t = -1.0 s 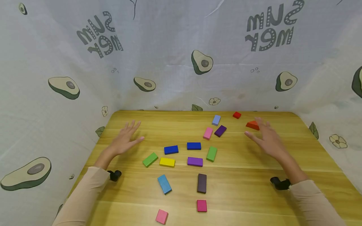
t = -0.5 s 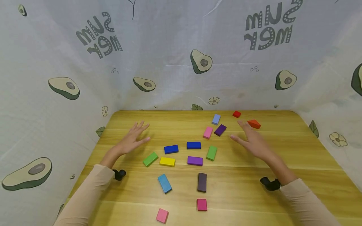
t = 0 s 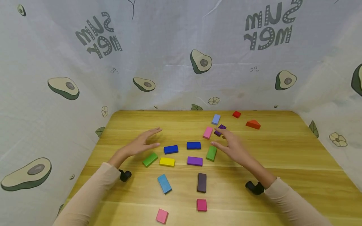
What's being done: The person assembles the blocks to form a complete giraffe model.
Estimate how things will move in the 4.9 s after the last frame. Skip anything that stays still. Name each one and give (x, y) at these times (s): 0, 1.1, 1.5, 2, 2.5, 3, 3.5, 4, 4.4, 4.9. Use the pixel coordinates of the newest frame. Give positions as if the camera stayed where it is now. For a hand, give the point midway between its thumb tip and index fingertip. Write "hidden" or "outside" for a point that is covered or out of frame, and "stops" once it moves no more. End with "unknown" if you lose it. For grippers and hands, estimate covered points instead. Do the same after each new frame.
dark blue rectangular block: (171, 149) (171, 149) (171, 149) (171, 149) (170, 149) (171, 151) (170, 153) (170, 155) stops
left hand: (166, 137) (174, 147) (176, 149) (175, 150) (175, 150) (174, 151) (174, 154) (174, 156) stops
right hand: (220, 136) (188, 154) (182, 159) (180, 162) (179, 164) (179, 164) (181, 165) stops

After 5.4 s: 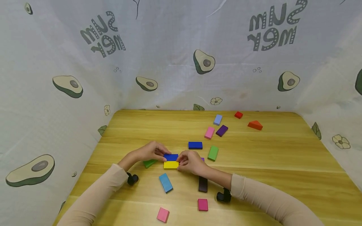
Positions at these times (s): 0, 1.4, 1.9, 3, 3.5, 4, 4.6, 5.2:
right hand: (183, 167) (183, 166) (185, 162) (205, 159) (206, 163) (206, 164) (204, 163) (199, 164)

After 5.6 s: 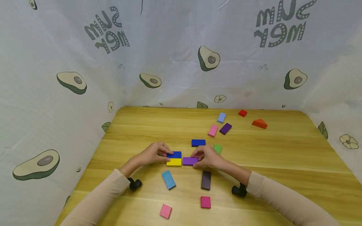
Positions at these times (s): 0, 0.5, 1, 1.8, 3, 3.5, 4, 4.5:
dark blue rectangular block: (199, 143) (199, 143) (199, 143) (199, 143) (199, 143) (198, 144) (195, 148) (193, 150)
right hand: (199, 163) (198, 164) (198, 164) (204, 147) (209, 144) (208, 146) (206, 149) (204, 151)

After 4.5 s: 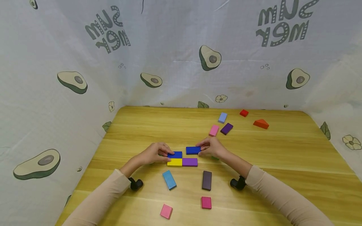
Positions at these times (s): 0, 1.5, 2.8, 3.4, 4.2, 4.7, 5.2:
left hand: (179, 158) (179, 158) (178, 158) (179, 158) (179, 158) (179, 163) (175, 174)
right hand: (204, 151) (201, 154) (201, 155) stops

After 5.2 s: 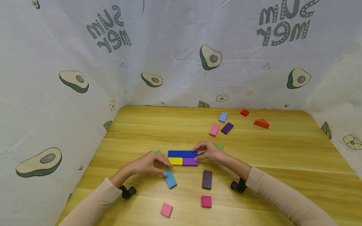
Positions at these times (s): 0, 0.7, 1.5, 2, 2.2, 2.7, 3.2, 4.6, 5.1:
left hand: (176, 173) (175, 176) (173, 179) (171, 182) (171, 183) (171, 185) (175, 180) (178, 183) (175, 184)

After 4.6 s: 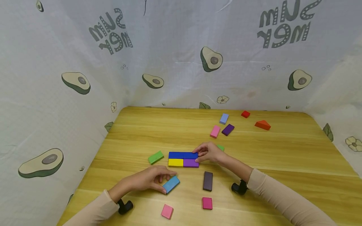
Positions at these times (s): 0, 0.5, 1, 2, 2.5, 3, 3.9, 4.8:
sky blue rectangular block: (171, 185) (169, 185) (169, 182) (170, 176) stops
left hand: (179, 184) (176, 186) (176, 183) (176, 178) (176, 177) (176, 176) (176, 174) (177, 166)

